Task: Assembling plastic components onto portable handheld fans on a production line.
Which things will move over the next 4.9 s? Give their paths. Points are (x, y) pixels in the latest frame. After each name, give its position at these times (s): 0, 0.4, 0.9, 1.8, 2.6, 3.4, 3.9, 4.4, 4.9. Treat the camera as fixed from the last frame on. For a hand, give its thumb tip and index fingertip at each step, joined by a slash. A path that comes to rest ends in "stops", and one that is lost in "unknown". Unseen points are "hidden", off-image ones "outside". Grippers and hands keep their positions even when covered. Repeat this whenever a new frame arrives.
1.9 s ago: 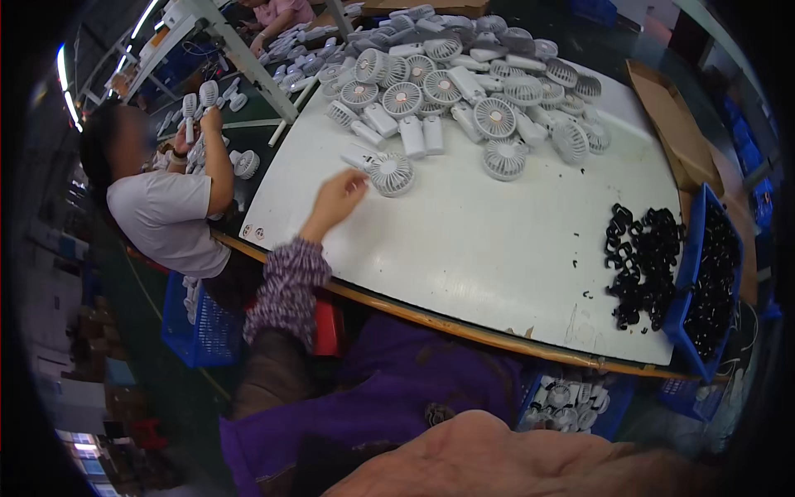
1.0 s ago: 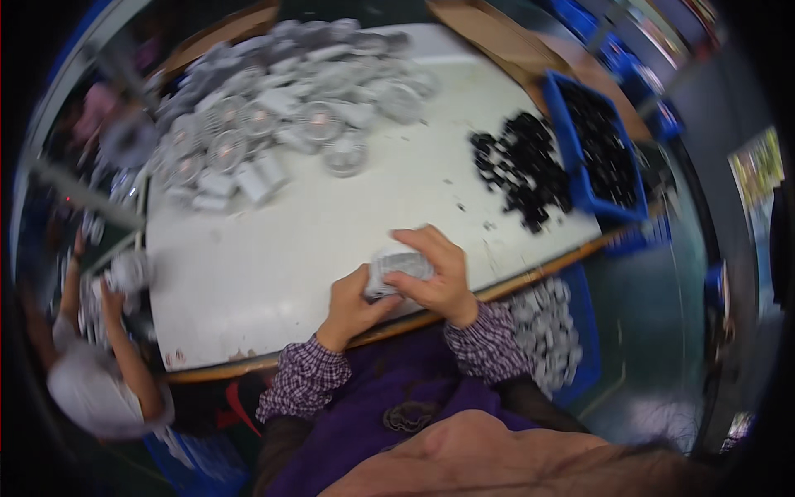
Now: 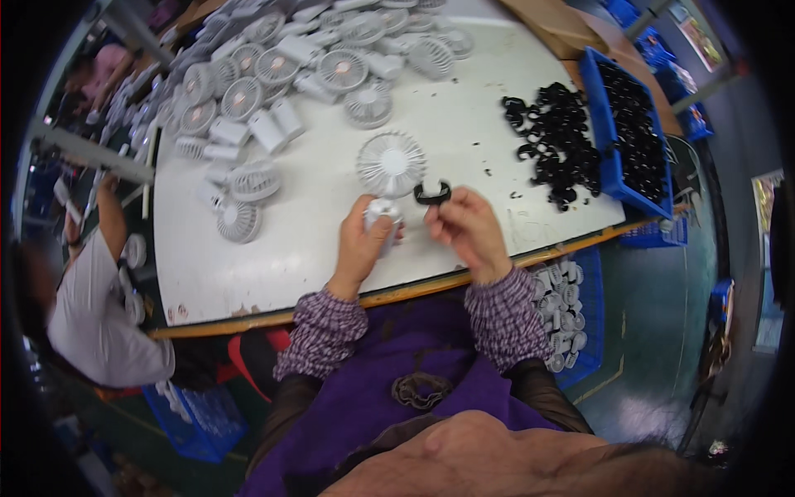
white handheld fan: (389, 184) (391, 201) (411, 218) (544, 273) hidden hidden hidden hidden hidden
white handheld fan: (230, 215) (230, 215) (230, 215) (230, 215) (230, 215) (340, 239) (423, 233) (365, 203) (389, 197)
black plastic clip: (432, 195) (388, 227) (409, 232) hidden hidden hidden hidden hidden hidden
left hand: (386, 218)/(385, 208) (396, 228)/(385, 229) (400, 215)/(441, 257) (479, 280)/(484, 279) (213, 241)/(212, 230) (341, 267)/(318, 242) (424, 254)/(413, 250) (374, 226)/(374, 220) (394, 235)/(385, 226)
right hand: (443, 202)/(443, 200) (405, 250)/(402, 249) (425, 179)/(422, 156) (556, 281)/(550, 252) (543, 308)/(534, 307) (546, 235)/(540, 213) (450, 205)/(445, 196) (513, 146)/(518, 146) (402, 246)/(401, 246)

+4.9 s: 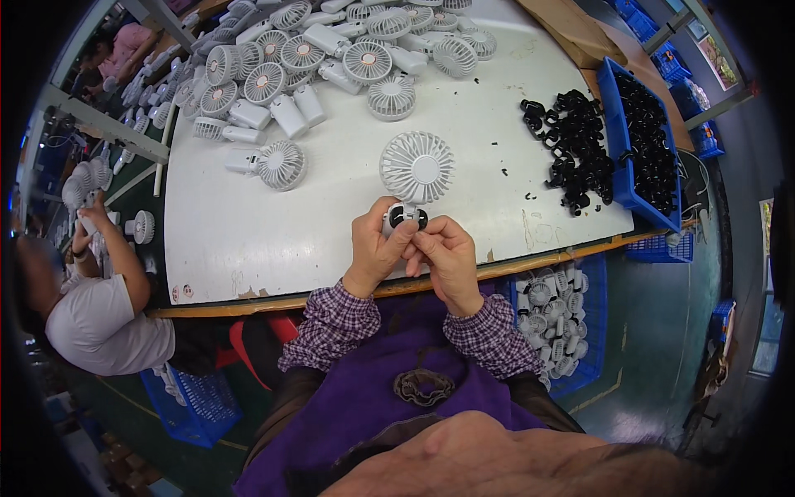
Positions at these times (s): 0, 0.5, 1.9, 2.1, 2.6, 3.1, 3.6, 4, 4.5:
white handheld fan: (411, 186) (442, 219) hidden hidden hidden hidden hidden hidden hidden
white handheld fan: hidden hidden hidden (240, 160) (235, 156) (363, 197) (460, 224) (424, 189) (416, 176)
black plastic clip: (406, 217) (427, 227) hidden hidden hidden hidden hidden hidden hidden
black plastic clip: hidden hidden hidden hidden hidden hidden hidden (537, 114) (418, 211)
left hand: (414, 223)/(405, 215) (421, 207)/(443, 248) (462, 298)/(462, 300) (397, 262)/(400, 261) (218, 178)/(216, 151) (356, 222)/(334, 198) (439, 241)/(425, 243) (408, 215)/(411, 214) (419, 215)/(411, 206)
right hand: (421, 235)/(420, 236) (470, 203)/(459, 166) (556, 333)/(569, 327) (547, 286)/(552, 283) (526, 299)/(523, 297) (561, 249)/(558, 239) (460, 200)/(457, 184) (531, 133)/(533, 128) (430, 224)/(427, 223)

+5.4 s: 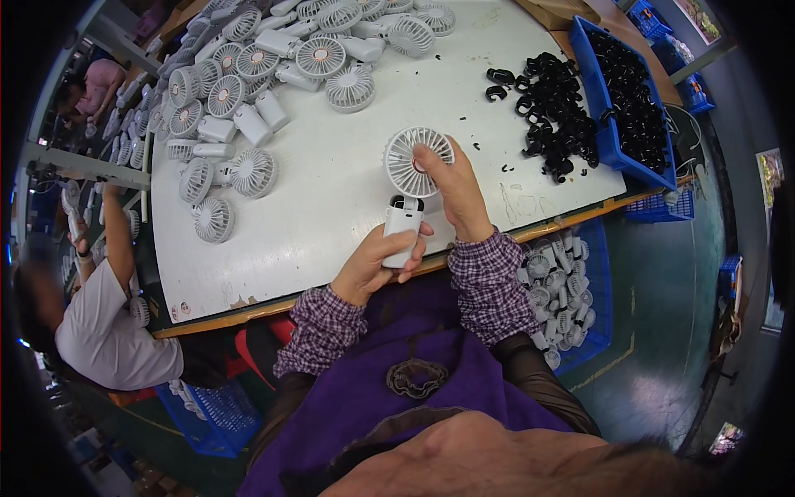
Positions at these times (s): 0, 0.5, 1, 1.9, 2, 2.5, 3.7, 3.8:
white handheld fan: (411, 190) (481, 213) hidden hidden hidden hidden hidden hidden
white handheld fan: (200, 179) hidden hidden (192, 179) (189, 185) (368, 200) (363, 152) (363, 155)
black plastic clip: (406, 203) (430, 232) hidden hidden hidden hidden hidden hidden
black plastic clip: hidden hidden hidden hidden hidden hidden (421, 163) (403, 180)
left hand: (402, 221)/(429, 233) (414, 250)/(447, 268) (436, 272)/(438, 281) (196, 188)/(193, 158) (191, 193)/(191, 162) (363, 224)/(345, 200) (361, 180)/(370, 172) (361, 187)/(368, 174)
right hand: (415, 156)/(413, 144) (455, 232)/(418, 198) (558, 314)/(563, 309) (526, 274)/(524, 272) (529, 274)/(528, 273) (474, 206)/(480, 165) (428, 172)/(430, 169) (414, 184)/(414, 182)

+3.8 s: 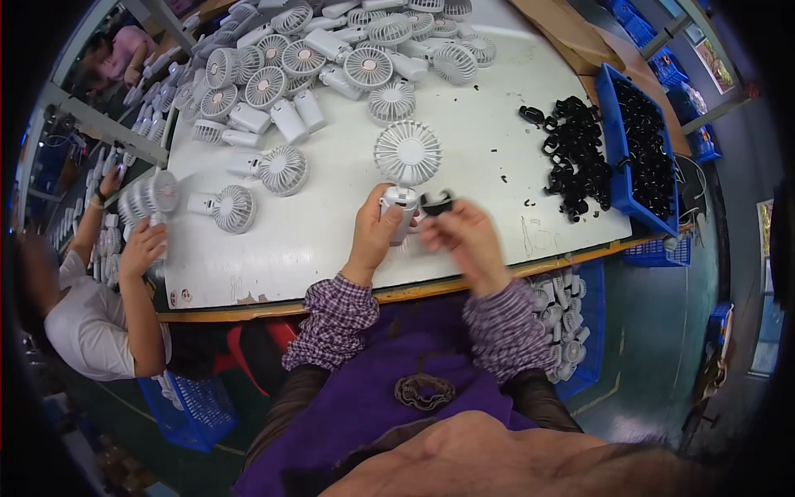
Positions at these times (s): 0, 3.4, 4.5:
white handheld fan: (225, 207) (474, 222) (401, 194)
left hand: (397, 205)/(401, 193) (445, 237)/(434, 214) (390, 211)/(398, 214)
right hand: (446, 209)/(446, 207) (502, 190)/(502, 168) (543, 172)/(556, 155)

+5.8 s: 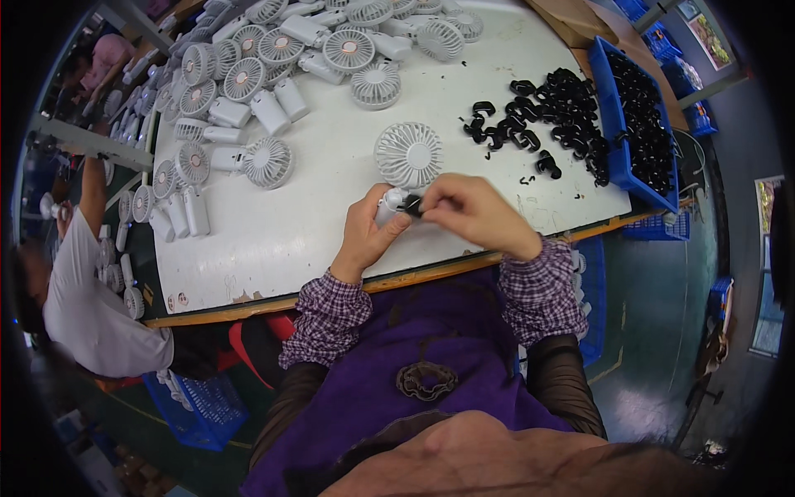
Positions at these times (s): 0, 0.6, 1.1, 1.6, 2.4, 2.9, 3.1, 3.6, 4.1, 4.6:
white handheld fan: (402, 173) (400, 185) (450, 195) (482, 221) hidden hidden hidden hidden hidden hidden
white handheld fan: (256, 162) (256, 162) (256, 162) (256, 162) (256, 162) (266, 161) (292, 177) (433, 204) (406, 180) (409, 181)
black plastic clip: (412, 205) (390, 216) (443, 207) (474, 234) hidden hidden hidden hidden hidden hidden
black plastic clip: hidden hidden hidden hidden hidden (546, 163) (546, 163) (546, 163) (544, 162) (526, 163)
left hand: (408, 216)/(399, 201) (396, 212)/(392, 217) (419, 211)/(454, 233) (450, 251)/(477, 266) (415, 250)/(419, 256) (244, 170)/(248, 146) (286, 201)/(271, 181) (431, 229)/(412, 211) (382, 187)/(400, 199) (402, 200)/(407, 198)
right hand: (433, 211)/(434, 206) (450, 214)/(444, 203) (465, 163)/(464, 144) (496, 241)/(471, 208) (528, 275)/(516, 273) (560, 280)/(554, 277) (587, 261)/(582, 257) (444, 200)/(459, 165) (555, 174)/(558, 170) (547, 179)/(545, 169)

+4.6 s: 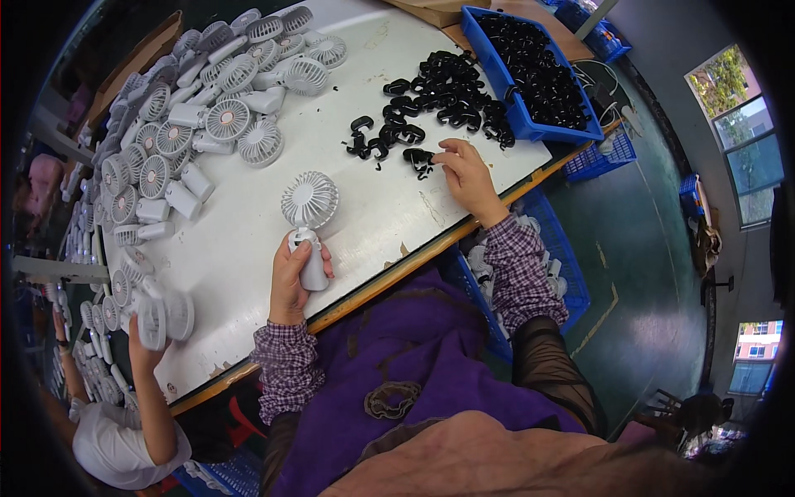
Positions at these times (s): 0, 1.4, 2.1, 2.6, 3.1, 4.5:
white handheld fan: (309, 221) (337, 215) (371, 232) (518, 280) hidden hidden
white handheld fan: hidden (202, 236) (202, 236) (202, 236) hidden (312, 237)
black plastic clip: (419, 159) (335, 245) (368, 247) hidden hidden hidden
left hand: (308, 241)/(315, 236) (339, 237)/(340, 242) (363, 272)/(389, 283) (436, 301)/(440, 302) (325, 299)/(332, 304) (308, 248)/(314, 259)
right hand: (446, 164)/(440, 157) (379, 233)/(375, 223) (383, 243)/(358, 218) (522, 285)/(509, 278) (547, 286)/(548, 283) (333, 189)/(331, 178)

